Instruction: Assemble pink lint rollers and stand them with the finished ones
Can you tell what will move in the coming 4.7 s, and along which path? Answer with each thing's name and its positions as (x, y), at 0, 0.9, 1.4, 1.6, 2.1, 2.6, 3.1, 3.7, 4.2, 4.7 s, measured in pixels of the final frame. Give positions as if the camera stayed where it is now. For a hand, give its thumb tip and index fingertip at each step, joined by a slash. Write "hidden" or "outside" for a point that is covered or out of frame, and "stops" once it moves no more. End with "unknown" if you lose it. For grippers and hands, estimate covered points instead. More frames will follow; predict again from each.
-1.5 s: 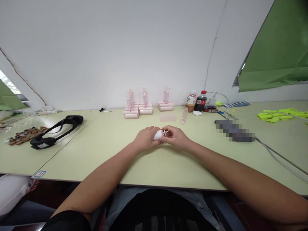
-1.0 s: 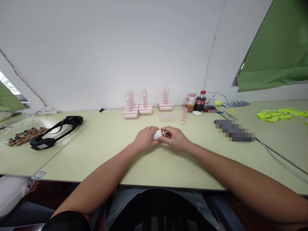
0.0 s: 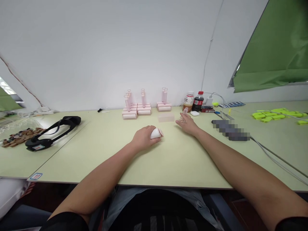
pink lint roller head with white roll: (156, 133) (147, 132) (149, 135) (149, 135) (145, 131) (143, 130) (146, 132) stops
translucent pink roller handle: (185, 111) (161, 134) (162, 136) (162, 136) (161, 131) (158, 128) (161, 131) stops
small pink end cap with loop: (181, 122) (181, 122) (181, 122) (181, 122) (181, 121) (174, 125) (172, 132) stops
left hand: (160, 139)/(157, 133) (151, 124)/(148, 127) (156, 127)/(153, 127) (157, 129)/(153, 127) (151, 125)/(147, 125) (149, 123)/(145, 124) (152, 125)/(148, 126) (154, 125)/(149, 127) stops
right hand: (176, 120)/(180, 114) (164, 137)/(158, 134) (162, 138)/(157, 132) (162, 138)/(157, 132) (176, 121)/(176, 115) (171, 127)/(171, 129) (168, 127)/(167, 127) (171, 120)/(171, 125) (169, 121)/(172, 126) (168, 121)/(170, 126)

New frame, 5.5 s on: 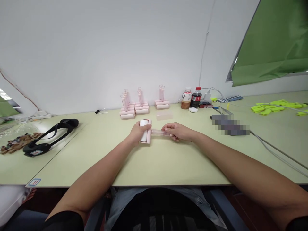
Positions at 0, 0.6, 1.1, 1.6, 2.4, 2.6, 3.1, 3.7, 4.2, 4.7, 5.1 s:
pink lint roller head with white roll: (146, 132) (166, 106) (153, 118) (152, 124) (152, 126) (152, 125) (152, 126) (150, 123) (142, 119) (142, 119) (143, 122)
translucent pink roller handle: (160, 133) (173, 117) (165, 125) (164, 128) (163, 129) (164, 129) (163, 129) (160, 127) (156, 123) (156, 123) (155, 126)
small pink end cap with loop: (172, 135) hidden hidden hidden hidden hidden hidden (168, 129) (167, 125) (166, 125) (164, 127)
translucent pink roller cover: (164, 116) hidden hidden (141, 117) (149, 125) (150, 124) (150, 125) (147, 122) (139, 119) (140, 118) (142, 122)
right hand: (162, 130)/(163, 133) (166, 122)/(173, 125) (163, 130)/(169, 131) (164, 134)/(169, 134) (164, 134)/(169, 135) (165, 134)/(169, 135) (164, 135)/(167, 135) (161, 131)/(163, 130) (164, 120)/(166, 131) (164, 121)/(170, 133) (162, 124)/(167, 135)

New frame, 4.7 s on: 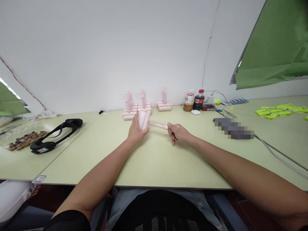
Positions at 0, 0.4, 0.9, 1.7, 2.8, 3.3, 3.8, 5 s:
pink lint roller head with white roll: (144, 120) (146, 123) (146, 124) (147, 127) stops
translucent pink roller cover: (142, 119) (144, 123) (145, 124) stops
left hand: (147, 128)/(138, 113) (148, 131)/(142, 117) (147, 131)/(142, 120) (148, 131)/(143, 125) stops
right hand: (166, 123)/(172, 135) (164, 126)/(168, 136) (162, 128)/(167, 138) (164, 126)/(164, 136) (164, 128)/(164, 137) stops

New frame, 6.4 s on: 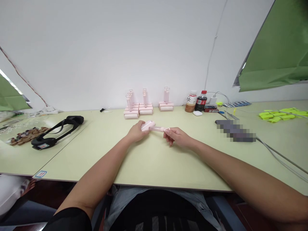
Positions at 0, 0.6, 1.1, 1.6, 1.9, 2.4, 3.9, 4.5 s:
pink lint roller head with white roll: (148, 126) (148, 126) (148, 126) (148, 126) (147, 126) (148, 128) (144, 121) (145, 116)
translucent pink roller handle: (158, 129) (158, 129) (158, 129) (158, 129) (158, 129) (154, 123) (143, 110) (143, 105)
small pink end cap with loop: (165, 130) (165, 129) (165, 129) (165, 129) (165, 130) (159, 119) (142, 102) (142, 97)
translucent pink roller cover: (146, 126) (146, 126) (146, 126) (146, 126) (146, 126) (146, 129) (145, 123) (144, 118)
left hand: (148, 132)/(145, 125) (148, 131)/(146, 125) (149, 131)/(146, 125) (148, 132)/(145, 125) (148, 132)/(145, 125) (148, 130)/(147, 128) (150, 132)/(149, 122) (149, 122)/(147, 118)

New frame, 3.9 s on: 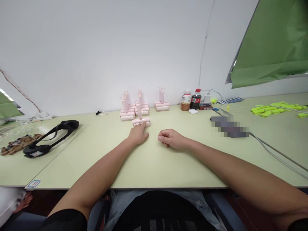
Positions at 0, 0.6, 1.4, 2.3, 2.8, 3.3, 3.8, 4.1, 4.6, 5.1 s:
pink lint roller head with white roll: (141, 122) (141, 117) (139, 115) stops
translucent pink roller handle: (139, 111) (139, 106) (137, 104) stops
small pink end cap with loop: (138, 103) (138, 98) (136, 96) stops
translucent pink roller cover: (141, 124) (141, 119) (139, 116) stops
left hand: (148, 133)/(146, 123) (146, 123)/(144, 119) (145, 121)/(142, 116) (147, 121)/(147, 117) (146, 122)/(145, 117) (139, 121)/(137, 117) (139, 123)/(136, 119) (138, 122)/(134, 118) (135, 122)/(133, 118) (132, 120)/(131, 118)

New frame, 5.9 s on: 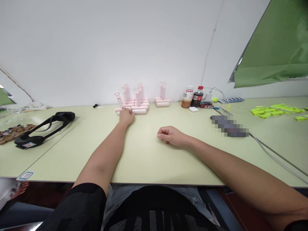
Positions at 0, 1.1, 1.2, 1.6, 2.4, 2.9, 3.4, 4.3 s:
pink lint roller head with white roll: (139, 110) (141, 111) (141, 111) (141, 111) (142, 112) (142, 112) (143, 112) (153, 113)
translucent pink roller handle: (138, 99) (140, 99) (140, 99) (141, 99) (140, 101) (139, 107) (139, 117) (162, 120)
small pink end cap with loop: (137, 90) (140, 91) (140, 91) (140, 91) (139, 93) (135, 103) (135, 119) (167, 124)
translucent pink roller cover: (139, 112) (141, 112) (141, 112) (142, 112) (142, 113) (143, 113) (144, 112) (152, 111)
left hand: (132, 114)/(131, 114) (135, 116)/(134, 113) (135, 116)/(134, 112) (136, 118)/(137, 110) (136, 117)/(136, 112) (138, 116)/(136, 114) (140, 115)/(135, 112) (154, 127)/(160, 118)

